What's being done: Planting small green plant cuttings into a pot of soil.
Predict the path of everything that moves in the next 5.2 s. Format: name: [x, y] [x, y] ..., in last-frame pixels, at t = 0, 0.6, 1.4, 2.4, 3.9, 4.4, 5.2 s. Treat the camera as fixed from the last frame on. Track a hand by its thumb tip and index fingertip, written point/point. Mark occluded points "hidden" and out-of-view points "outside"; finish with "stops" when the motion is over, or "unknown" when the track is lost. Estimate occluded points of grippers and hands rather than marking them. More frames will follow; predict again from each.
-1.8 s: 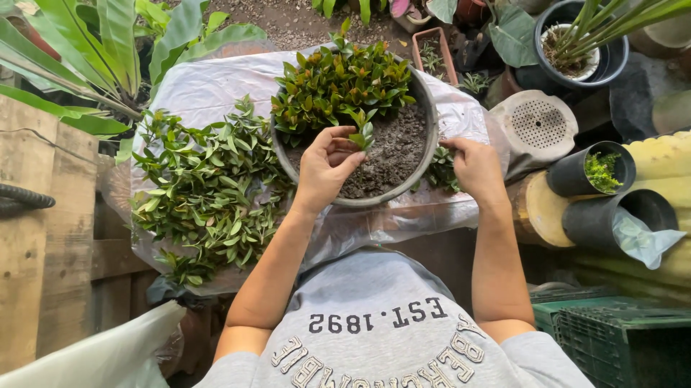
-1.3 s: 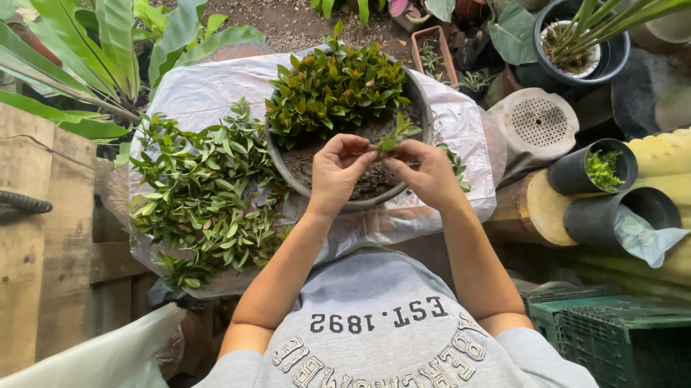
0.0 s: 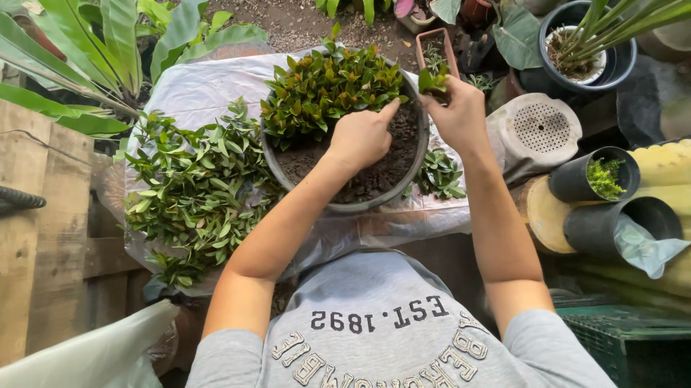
small leafy green cutting: [433, 82] [405, 82] [401, 85] [401, 89] hidden hidden hidden
left hand: [383, 132]/[394, 101] [378, 130]/[390, 99] [380, 130]/[391, 100] [379, 137]/[390, 108] [389, 149]/[395, 123] [390, 154]/[391, 141] [339, 186]/[344, 169]
right hand: [422, 95]/[424, 84] [406, 98]/[414, 86] [406, 104]/[411, 96] [424, 121]/[426, 106] [412, 121]/[410, 115] stops

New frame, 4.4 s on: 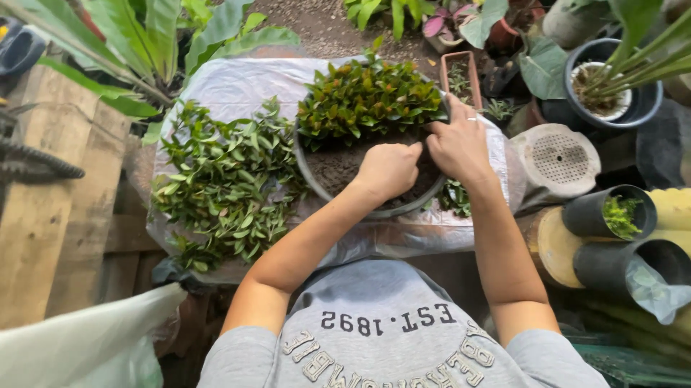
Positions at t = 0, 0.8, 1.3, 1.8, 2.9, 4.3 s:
small leafy green cutting: hidden hidden hidden [230, 131] [360, 173] [341, 124]
left hand: [410, 165]/[413, 153] [362, 189]/[369, 174] [271, 126]/[264, 114] [248, 129]/[245, 124] [332, 192]/[333, 189] [314, 143]/[320, 136]
right hand: [432, 138]/[428, 130] [436, 139]/[431, 127] [398, 166]/[395, 146] [393, 172]/[387, 153] [349, 196]/[347, 175] [338, 136]/[337, 125]

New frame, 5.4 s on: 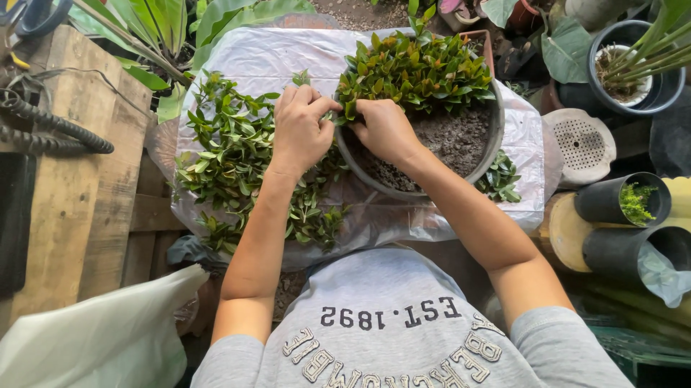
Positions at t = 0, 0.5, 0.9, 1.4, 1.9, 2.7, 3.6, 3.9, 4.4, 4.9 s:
small leafy green cutting: hidden hidden hidden hidden hidden hidden hidden [288, 94] [351, 127] [381, 141]
left hand: [326, 120]/[335, 110] [342, 118]/[337, 113] [342, 118]/[337, 113] [343, 120]/[338, 116] [347, 123]/[341, 119] [343, 126]/[338, 119] [281, 84]/[287, 76] [281, 94]/[285, 90] [353, 152]/[352, 144] [398, 153]/[394, 135]
right hand: [351, 124]/[353, 116] [357, 131]/[363, 117] [363, 150]/[354, 143] [358, 145]/[359, 142] [362, 145]/[360, 140] [357, 148]/[355, 144] [373, 149]/[369, 141] [379, 156]/[375, 148] [374, 149]/[365, 136] [405, 150]/[403, 143]

